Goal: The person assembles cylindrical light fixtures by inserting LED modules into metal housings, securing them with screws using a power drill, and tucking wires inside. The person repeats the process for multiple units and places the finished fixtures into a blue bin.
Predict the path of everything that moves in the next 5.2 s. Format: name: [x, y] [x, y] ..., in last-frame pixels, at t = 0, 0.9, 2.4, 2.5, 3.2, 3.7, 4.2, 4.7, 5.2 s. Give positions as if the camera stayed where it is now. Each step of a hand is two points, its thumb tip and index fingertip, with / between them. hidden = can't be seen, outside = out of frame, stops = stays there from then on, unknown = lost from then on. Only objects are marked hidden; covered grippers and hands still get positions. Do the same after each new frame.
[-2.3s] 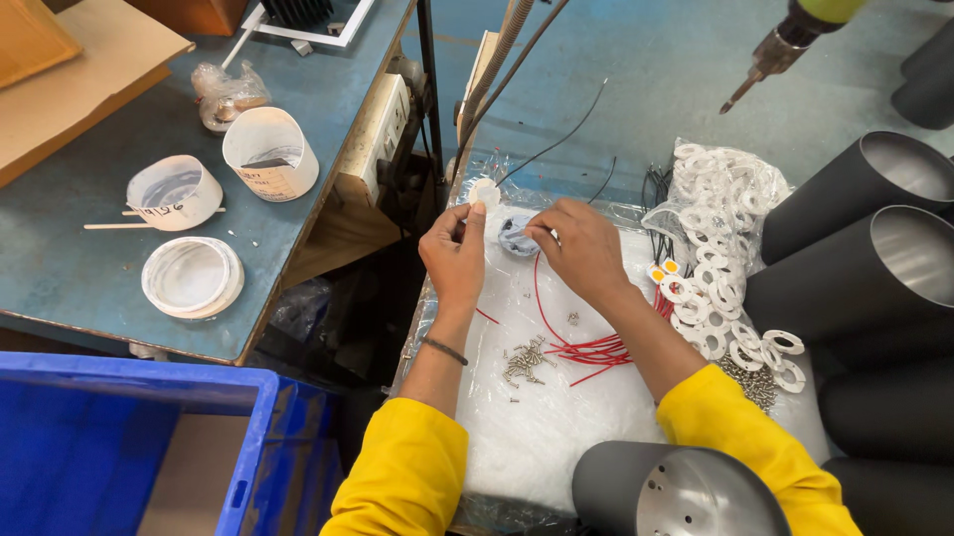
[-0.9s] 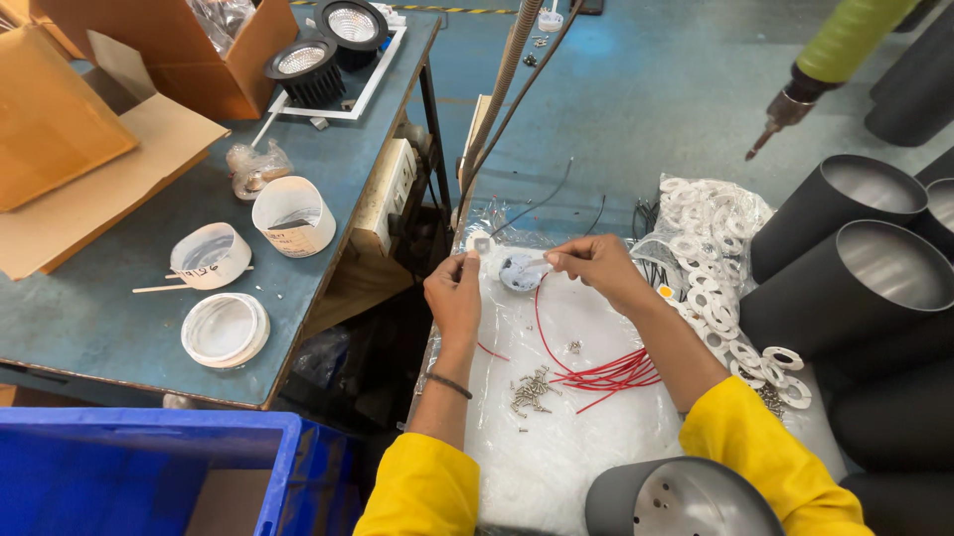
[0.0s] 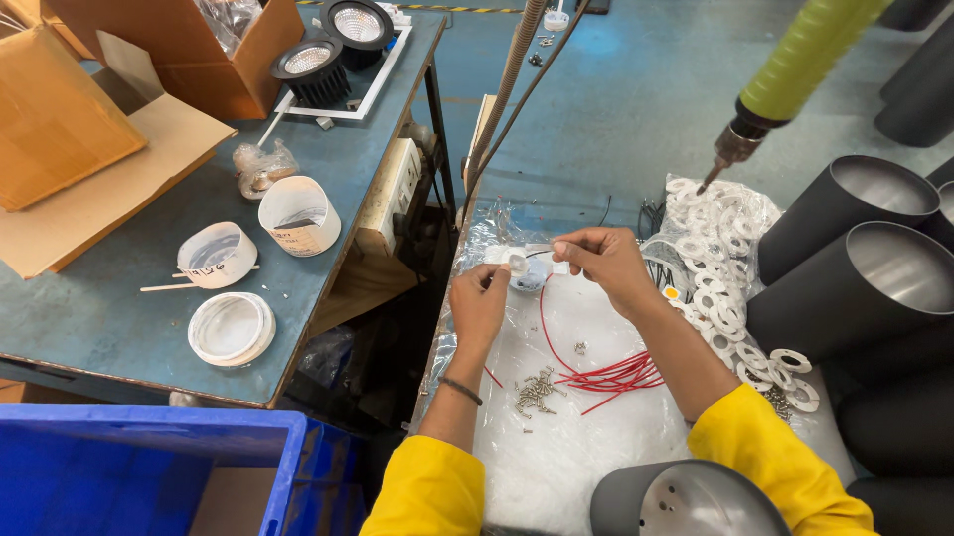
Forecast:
LED module with white ring holder and wires: [514, 262] [519, 264] [518, 262] [516, 262] [480, 239] [466, 250] [765, 497] [736, 486] [702, 455]
small square LED chip with red and black wires: [560, 266] [538, 265] [541, 262] [544, 259] hidden hidden [562, 274] stops
left hand: [509, 260]/[508, 265] [509, 259]/[514, 267] [508, 263]/[510, 270] [508, 262]/[509, 269] [472, 247]/[475, 253] [463, 263]/[462, 260] [738, 501]/[728, 489] [703, 488]/[685, 472] [674, 465]/[658, 456]
right hand: [557, 248]/[553, 246] [544, 266]/[539, 255] [545, 256]/[546, 247] [551, 251]/[550, 242] [546, 287]/[542, 286] [675, 274]/[681, 256] outside/[839, 481] [767, 510]/[761, 468] [735, 463]/[721, 442]

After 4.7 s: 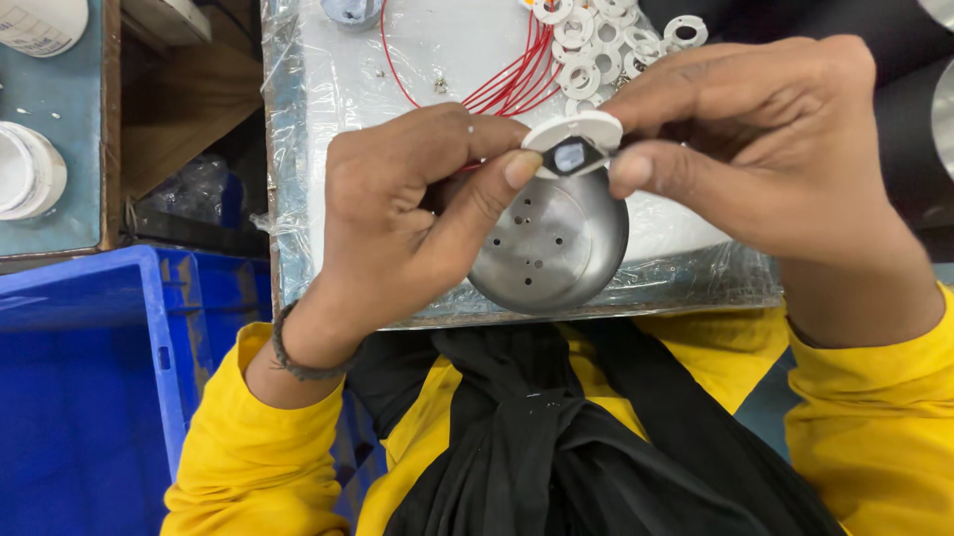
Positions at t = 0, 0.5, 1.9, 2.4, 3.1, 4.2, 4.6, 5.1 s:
LED module with white ring holder and wires: [571, 146] [553, 137] [558, 170] [570, 193] [575, 316] [581, 297] stops
left hand: [534, 159]/[517, 150] [515, 152]/[505, 153] [526, 182]/[525, 179] [539, 209]/[538, 191] [514, 442]/[475, 336] [505, 362]/[484, 323] [528, 365]/[511, 332] [526, 419]/[485, 333]
right hand: [604, 161]/[600, 115] [591, 136]/[581, 120] [599, 166]/[578, 169] [606, 191]/[590, 187] [661, 401]/[611, 316] [629, 364]/[647, 313] [664, 309]/[638, 276] [659, 311]/[625, 277]

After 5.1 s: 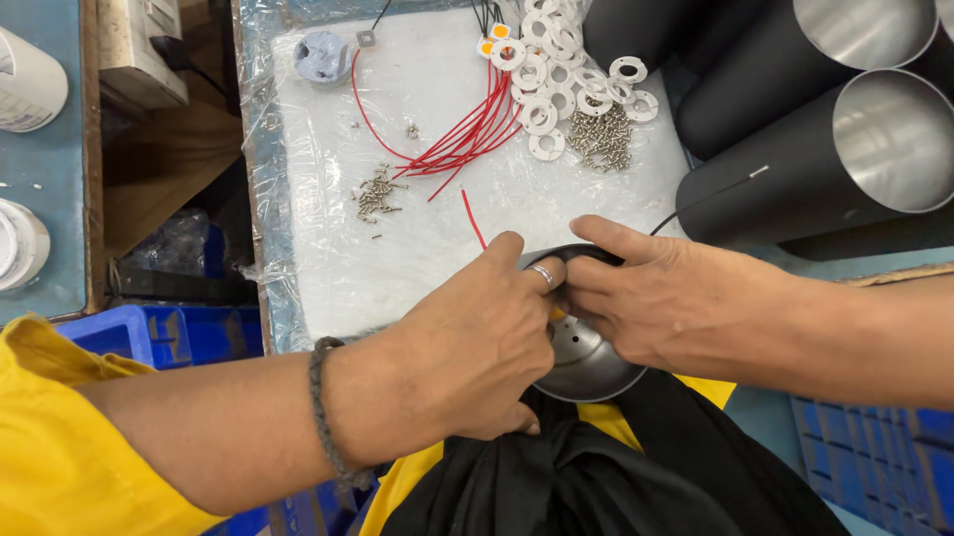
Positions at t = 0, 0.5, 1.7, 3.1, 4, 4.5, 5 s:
LED module with white ring holder and wires: [558, 314] hidden [554, 272] [500, 293] stops
black cylindrical metal housing: [581, 323] [581, 323] [581, 323] [514, 307] [505, 303] [505, 296] [510, 304]
left hand: [519, 437]/[473, 357] [521, 438]/[473, 362] [521, 380]/[484, 325] [478, 384]/[481, 326] [458, 390]/[462, 326] [458, 393]/[462, 318] [455, 396]/[461, 326]
right hand: [632, 321]/[598, 292] [628, 335]/[581, 302] [660, 274]/[651, 277] [520, 348]/[521, 254] [515, 358]/[518, 248] [519, 350]/[513, 233] [524, 352]/[520, 229]

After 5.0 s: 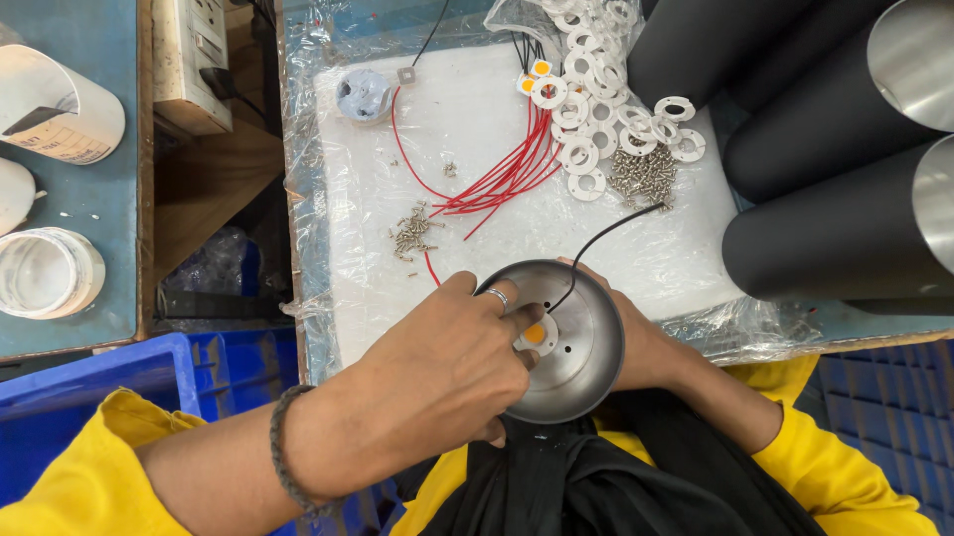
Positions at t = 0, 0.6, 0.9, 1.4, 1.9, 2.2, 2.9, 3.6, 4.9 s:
black cylindrical metal housing: [544, 341] [548, 341] [547, 340] [531, 343] [545, 347] [553, 340] [548, 342] [567, 333] [578, 319]
left hand: [490, 442]/[497, 369] [494, 439]/[513, 366] [494, 440]/[503, 369] [485, 437]/[505, 362] [498, 434]/[499, 373] [505, 415]/[484, 384] [499, 433]/[490, 376] [507, 424]/[496, 382] [531, 382]/[509, 373]
right hand: [557, 388]/[554, 261] [555, 389]/[542, 282] [553, 390]/[539, 281] [654, 226]/[656, 217] [656, 223]/[654, 214] [658, 216]/[665, 212] [683, 206]/[679, 196] [660, 203]/[673, 205] [632, 337]/[627, 332]

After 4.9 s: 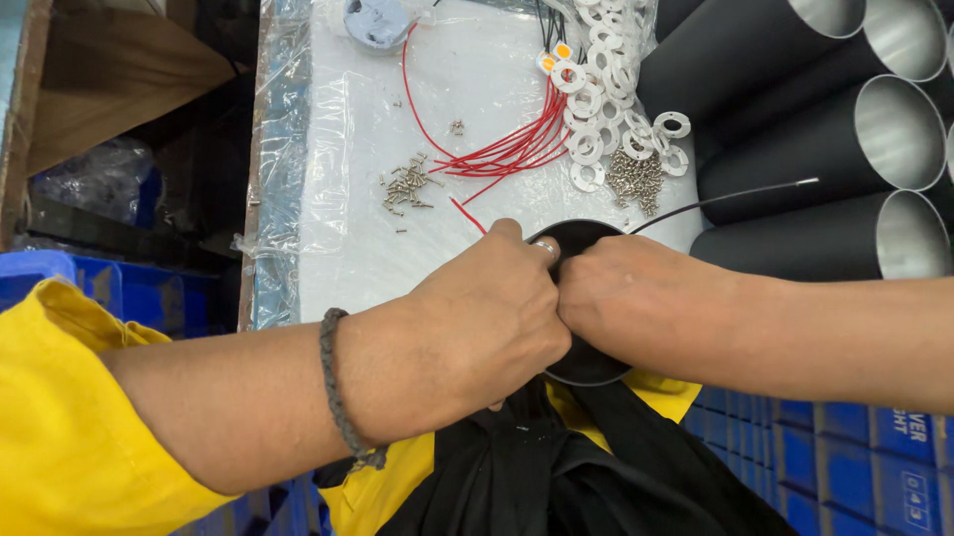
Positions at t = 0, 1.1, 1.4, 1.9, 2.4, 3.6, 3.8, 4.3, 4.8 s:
black cylindrical metal housing: [578, 302] [580, 298] [578, 298] [561, 288] [573, 291] [585, 291] [585, 291] [583, 310] [581, 293]
green electric screwdriver: hidden hidden hidden outside hidden [835, 294] [839, 298] outside [837, 89]
left hand: [510, 361]/[488, 350] [497, 386]/[488, 344] [490, 388]/[495, 345] [478, 380]/[489, 324] [486, 384]/[490, 333] [496, 381]/[498, 337] [495, 384]/[496, 337] [524, 385]/[516, 359] [485, 329]/[492, 313]
right hand: [600, 330]/[595, 325] [597, 315]/[594, 308] [637, 312]/[623, 302] outside unknown

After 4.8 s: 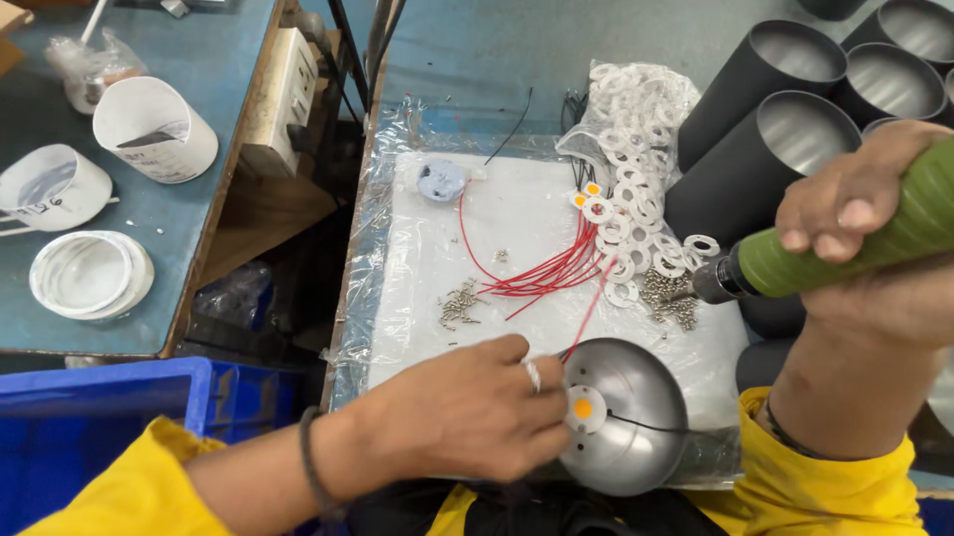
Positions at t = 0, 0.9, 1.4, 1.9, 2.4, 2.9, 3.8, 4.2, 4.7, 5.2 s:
green electric screwdriver: [835, 238] [830, 255] [933, 329] [871, 377] [887, 371] [841, 356] [799, 354] [806, 346] [794, 322] [807, 320]
left hand: [524, 445]/[531, 430] [496, 260]/[489, 265] [553, 364]/[557, 345] [603, 416]/[579, 395] [609, 399]/[586, 382] [591, 371]/[585, 366] [592, 381]/[589, 369] [599, 389]/[607, 359] [531, 519]/[522, 494] [512, 513]/[515, 495]
right hand: [922, 225]/[885, 238] outside/[906, 200] outside outside outside outside/[902, 361] [902, 349]/[785, 387] [945, 357]/[790, 331] outside/[765, 276] outside/[726, 268]

